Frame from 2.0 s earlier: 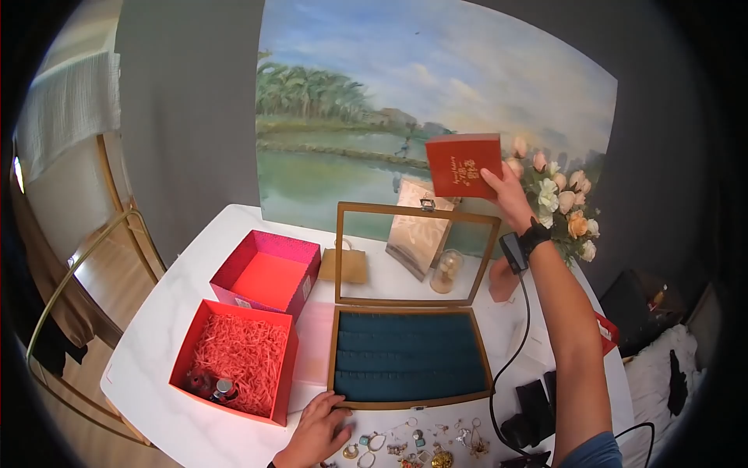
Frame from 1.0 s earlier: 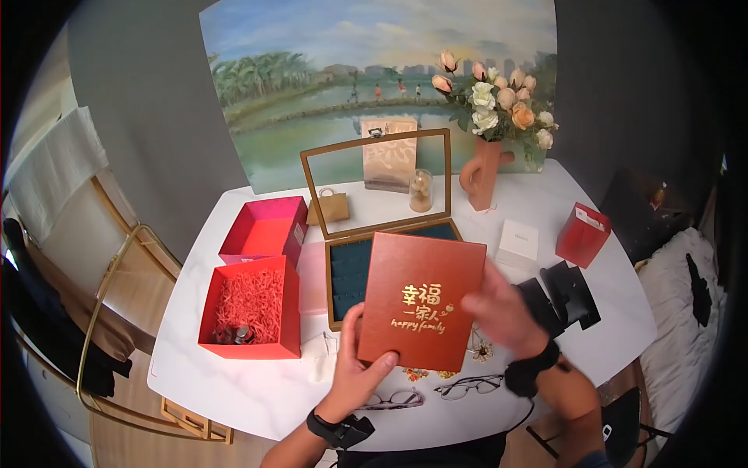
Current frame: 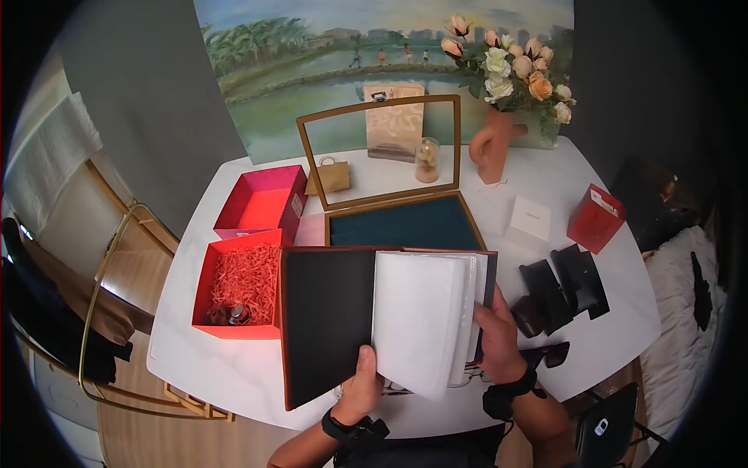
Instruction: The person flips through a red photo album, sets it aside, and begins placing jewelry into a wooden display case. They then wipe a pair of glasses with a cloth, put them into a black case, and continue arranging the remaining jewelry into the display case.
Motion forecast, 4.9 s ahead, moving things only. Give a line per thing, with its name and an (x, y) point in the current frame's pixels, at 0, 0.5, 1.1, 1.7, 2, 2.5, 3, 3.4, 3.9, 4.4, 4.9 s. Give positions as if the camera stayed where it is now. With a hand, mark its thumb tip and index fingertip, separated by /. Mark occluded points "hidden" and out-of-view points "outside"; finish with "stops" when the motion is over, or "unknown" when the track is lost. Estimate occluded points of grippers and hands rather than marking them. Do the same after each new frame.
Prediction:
red photo album: (383, 322) (392, 318) (426, 315) (422, 344) (417, 366) (407, 331) (414, 362) (403, 329) (402, 329) (408, 322) (398, 329)
left hand: (363, 347)/(380, 328) (381, 345)/(389, 334) (389, 345)/(387, 322) (388, 351)/(387, 319) (385, 352)/(389, 328) (389, 352)/(359, 296) (390, 360)/(358, 297) (379, 350)/(334, 298) (399, 370)/(384, 339) (395, 365)/(387, 351) (391, 359)/(385, 338)
right hand: (469, 302)/(464, 271) (461, 315)/(469, 271) (451, 322)/(468, 272) (447, 344)/(454, 268) (436, 337)/(425, 321) (445, 305)/(430, 298) (429, 325)/(424, 312) (441, 298)/(430, 313) (435, 316)/(434, 331) (442, 315)/(439, 325) (431, 328)/(432, 332)

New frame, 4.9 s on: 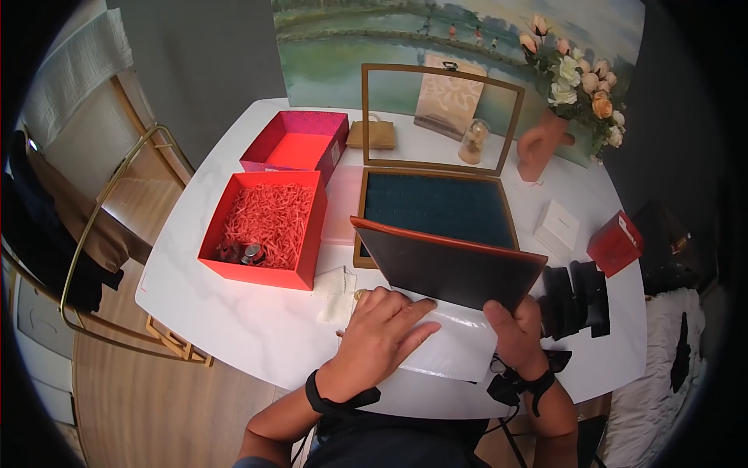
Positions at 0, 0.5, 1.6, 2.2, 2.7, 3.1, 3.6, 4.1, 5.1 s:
red photo album: (448, 297) (445, 300) (439, 313) (438, 311) (439, 310) (438, 310) (438, 312) (468, 276) (467, 277)
left hand: (430, 329)/(432, 305) (429, 330)/(428, 316) (430, 328)/(431, 314) (430, 324)/(427, 313) (431, 324)/(430, 310) (429, 325)/(431, 313) (428, 323)/(426, 317) (415, 334)/(413, 311) (414, 343)/(408, 297)
right hand: (488, 301)/(479, 307) (484, 306)/(475, 301) (473, 321)/(458, 300) (468, 319)/(454, 300) (468, 317)/(457, 296) (465, 317)/(455, 297) (463, 320)/(451, 299) (512, 276)/(497, 282) (515, 268)/(495, 265)

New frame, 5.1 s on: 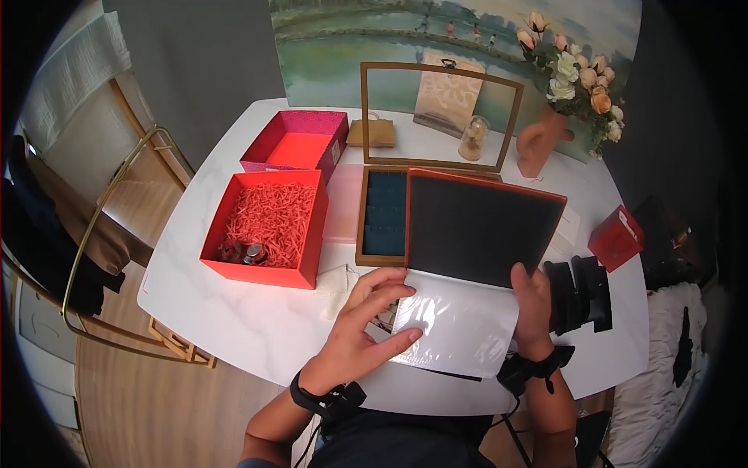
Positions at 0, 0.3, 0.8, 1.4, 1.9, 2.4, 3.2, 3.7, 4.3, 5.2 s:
red photo album: (470, 273) (477, 266) (474, 269) (426, 319) (430, 313) (449, 288) (441, 293) (434, 293) (437, 293) (424, 345)
left hand: (419, 339)/(412, 293) (407, 341)/(398, 292) (408, 351)/(403, 302) (395, 284)/(384, 272) (392, 288)/(366, 239) (419, 329)/(423, 304) (412, 316)/(418, 291) (391, 305)/(407, 276) (397, 296)/(400, 256) (374, 288)/(400, 279)
right hand: (517, 262)/(498, 260) (526, 254)/(504, 252) (521, 257)/(500, 252) (469, 302)/(450, 294) (472, 293)/(454, 288) (498, 287)/(479, 277) (490, 279)/(470, 272) (483, 269)/(462, 262) (488, 270)/(466, 263) (464, 328)/(462, 278)

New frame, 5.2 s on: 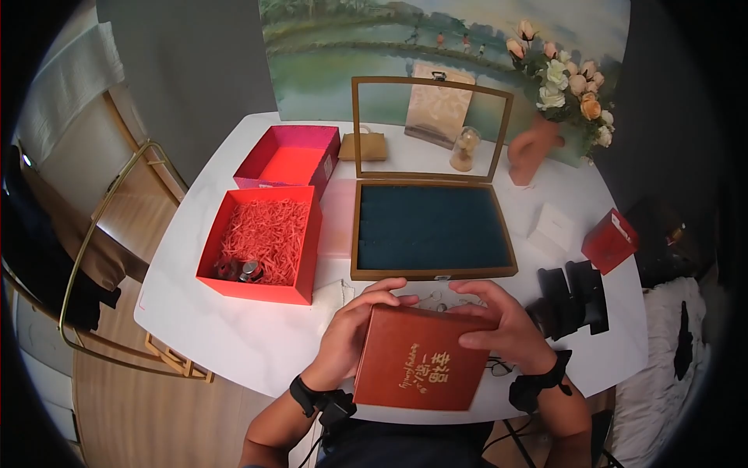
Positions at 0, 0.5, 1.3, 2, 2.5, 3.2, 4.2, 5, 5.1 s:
red photo album: (422, 358) (424, 298) (575, 189) (550, 162) (523, 134) stops
left hand: (370, 305)/(396, 295) (374, 300)/(365, 266) (320, 254)/(328, 245) (323, 248)/(331, 242) (329, 252)/(338, 249) (338, 259)/(348, 252) (366, 287)/(364, 268) (382, 310)/(386, 300) (388, 327)/(392, 319)
right hand: (460, 340)/(457, 291) (460, 326)/(454, 292) (596, 182)/(590, 193) (557, 153)/(558, 145) (540, 149)/(539, 140) (561, 210)/(556, 214) (494, 291)/(490, 271) (482, 367)/(480, 344) (483, 377)/(482, 358)

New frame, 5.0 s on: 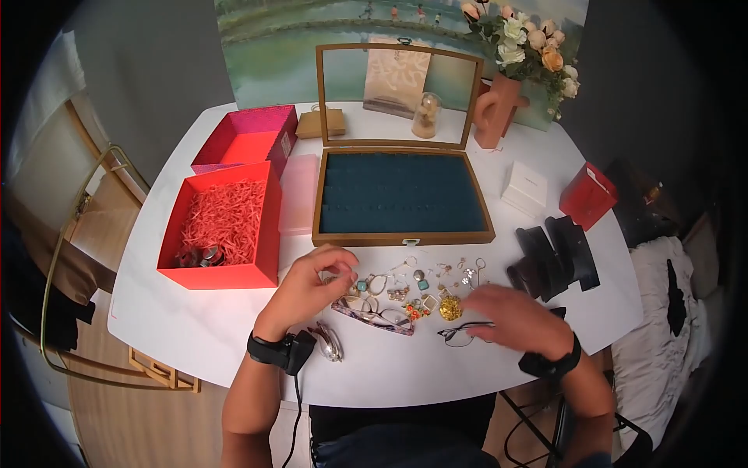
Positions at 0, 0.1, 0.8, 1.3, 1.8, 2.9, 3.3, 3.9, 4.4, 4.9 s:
thin dark-framed eyeglasses: (462, 335) (464, 335) (435, 332) stops
round shiny gold brooch: (450, 308) (450, 308) (450, 308) (450, 308) (445, 306) (444, 309) (449, 306) (458, 309) (403, 303) (370, 283)
left hand: (351, 279)/(355, 267) (361, 297)/(364, 287) (357, 318)/(365, 306) (365, 314)/(365, 298) (367, 299)/(366, 289) (368, 296)/(369, 286) (367, 295)/(367, 287) (365, 296)/(366, 288) (385, 317)/(394, 286) (375, 291)/(379, 267)
right hand: (473, 331)/(466, 306) (475, 344)/(470, 322) (449, 340)/(443, 328) (462, 317)/(460, 296) (449, 320)/(445, 296) (451, 321)/(436, 302) (457, 322)/(446, 298) (469, 318)/(459, 302) (419, 322)/(411, 282) (388, 308)/(384, 273)

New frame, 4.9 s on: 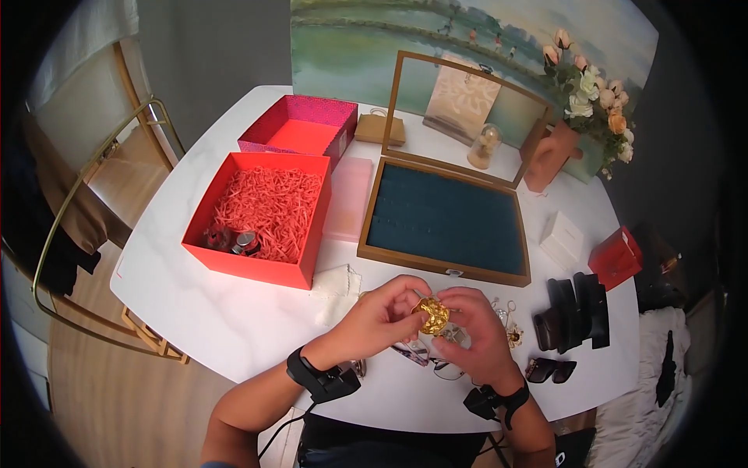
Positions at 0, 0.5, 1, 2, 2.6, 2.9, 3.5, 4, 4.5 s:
round shiny gold brooch: (431, 316) (441, 318) (453, 310) (518, 245) (514, 247) stops
gold flower-shaped brooch: (513, 337) (513, 337) (513, 337) (513, 337) (513, 337) (513, 337) (512, 332) (527, 334) (511, 268)
left hand: (424, 320)/(431, 297) (430, 335)/(438, 312) (432, 330)/(441, 300) (430, 327)/(436, 295) (419, 305)/(430, 292) stops
right hand: (434, 339)/(439, 305) (444, 327)/(443, 319) (444, 337)/(450, 296) (507, 261)/(513, 234) (512, 263)/(513, 240) (513, 266)/(519, 246) (514, 346)/(517, 323) (525, 345)/(523, 325) (514, 282)/(505, 262)

